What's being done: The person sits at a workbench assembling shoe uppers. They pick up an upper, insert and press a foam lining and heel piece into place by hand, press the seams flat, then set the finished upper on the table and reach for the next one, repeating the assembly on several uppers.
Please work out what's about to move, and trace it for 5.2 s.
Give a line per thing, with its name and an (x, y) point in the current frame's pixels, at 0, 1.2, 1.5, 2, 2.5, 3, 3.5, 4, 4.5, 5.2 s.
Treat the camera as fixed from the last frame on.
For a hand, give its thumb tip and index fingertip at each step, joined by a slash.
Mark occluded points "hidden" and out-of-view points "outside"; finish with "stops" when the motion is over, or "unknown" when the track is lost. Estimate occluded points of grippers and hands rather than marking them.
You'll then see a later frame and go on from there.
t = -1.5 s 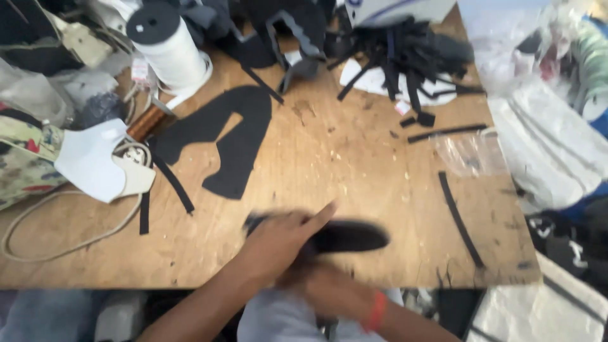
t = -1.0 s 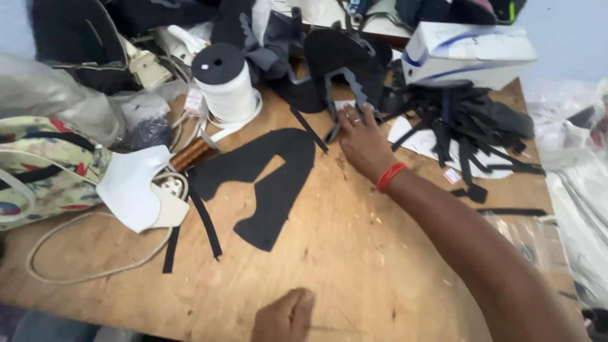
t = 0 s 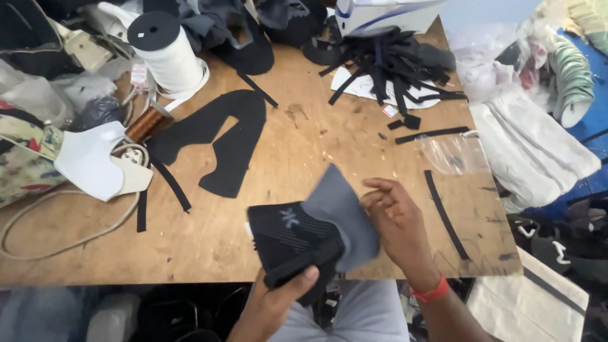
black and grey shoe upper: (312, 233) (317, 193) (319, 191) (322, 180) (327, 190) (307, 187) (327, 169) (314, 200) (325, 189) (303, 190)
left hand: (313, 274)/(321, 253) (315, 230)/(317, 209) (310, 221)/(314, 201) (315, 222)/(320, 202) (323, 225)/(324, 209) (329, 226)/(320, 201) (330, 223)/(320, 202) (322, 208)/(321, 189) (326, 231)/(322, 224) (304, 232)/(311, 216)
right hand: (373, 202)/(371, 187) (334, 205)/(329, 197) (331, 206)/(330, 198) (332, 192)/(331, 195) (334, 209)/(337, 202) (312, 213)/(313, 213) (328, 196)/(330, 195) (319, 208)/(314, 202) (325, 215)/(326, 212) (330, 227)/(325, 200)

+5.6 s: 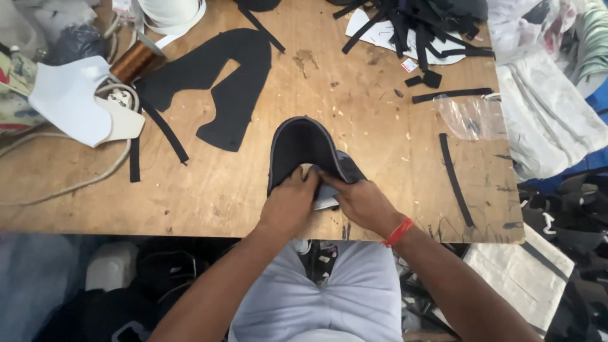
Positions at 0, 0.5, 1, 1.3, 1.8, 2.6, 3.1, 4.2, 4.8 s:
black and grey shoe upper: (309, 158) (315, 156) (326, 159) (335, 186) (338, 165) (283, 169) (281, 178) (289, 167) (299, 183)
left hand: (310, 197)/(312, 170) (309, 193)/(314, 174) (319, 198)/(323, 175) (329, 201)/(333, 172) (322, 206)/(329, 187) (292, 178)/(295, 156) (288, 184)/(295, 155) (310, 161)/(311, 148) (311, 195)/(312, 167)
right hand: (337, 193)/(324, 170) (331, 195)/(321, 166) (336, 193)/(332, 172) (339, 199)/(328, 177) (340, 180)/(332, 169) (317, 178)/(314, 170) (323, 187)/(309, 174) (316, 184)/(315, 177) (308, 222)/(314, 187)

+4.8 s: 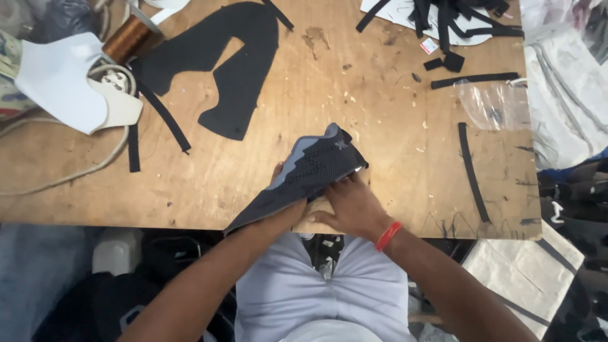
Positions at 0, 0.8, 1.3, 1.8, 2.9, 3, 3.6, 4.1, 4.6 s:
black and grey shoe upper: (304, 176) (282, 176) (333, 155) (332, 171) (327, 163) (329, 160) (339, 157) (343, 163) (337, 162)
left hand: (315, 188)/(318, 159) (315, 203)/(320, 180) (300, 181)/(304, 166) (294, 178)/(296, 167) (299, 187)/(293, 181) (300, 193)/(294, 185) (305, 186)/(307, 180) (310, 196)/(314, 172) (327, 206)/(316, 171)
right hand: (312, 216)/(319, 181) (317, 155)/(307, 130) (318, 188)/(309, 173) (320, 183)/(306, 168) (320, 163)/(320, 153) (326, 162)/(325, 149) (330, 159)/(329, 146) (346, 176)/(335, 168) (345, 203)/(322, 190)

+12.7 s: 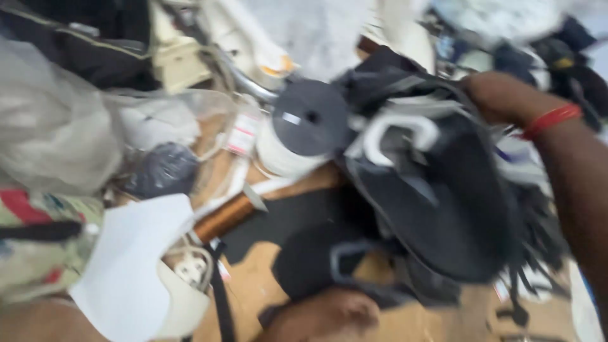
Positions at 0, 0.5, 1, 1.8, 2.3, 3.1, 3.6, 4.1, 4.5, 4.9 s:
black and grey shoe upper: hidden outside outside outside outside (432, 337) outside (438, 332) (447, 336) outside
stack of black shoe uppers: (432, 171) (567, 319) stops
left hand: (372, 334)/outside outside outside outside outside outside/(401, 341) outside outside outside outside
right hand: (467, 109)/(464, 103) outside outside outside outside outside outside (430, 338)/(431, 340) (413, 331)/(418, 319) outside

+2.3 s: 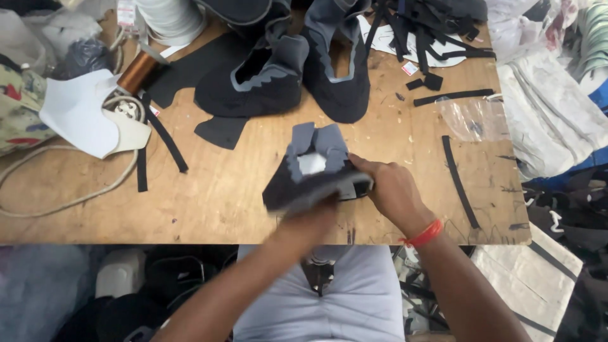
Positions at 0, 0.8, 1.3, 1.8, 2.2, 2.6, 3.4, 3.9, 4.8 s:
black and grey shoe upper: (315, 173) (333, 146) (334, 157) (337, 139) (346, 138) (332, 155) (356, 170) (328, 147) (342, 169)
left hand: (326, 225)/(340, 215) (311, 182)/(316, 166) (326, 201)/(319, 195) (337, 193)/(329, 170) (339, 191)/(329, 170) (331, 180)/(335, 165) (352, 192)/(347, 174) (308, 193)/(312, 187) (305, 185)/(324, 173)
right hand: (367, 179)/(350, 158) (342, 175)/(343, 154) (337, 170)/(343, 163) (341, 150)/(347, 152) (326, 154)/(330, 143) (335, 169)/(331, 172) (341, 185)/(342, 182) (350, 205)/(349, 175) (346, 197)/(342, 176)

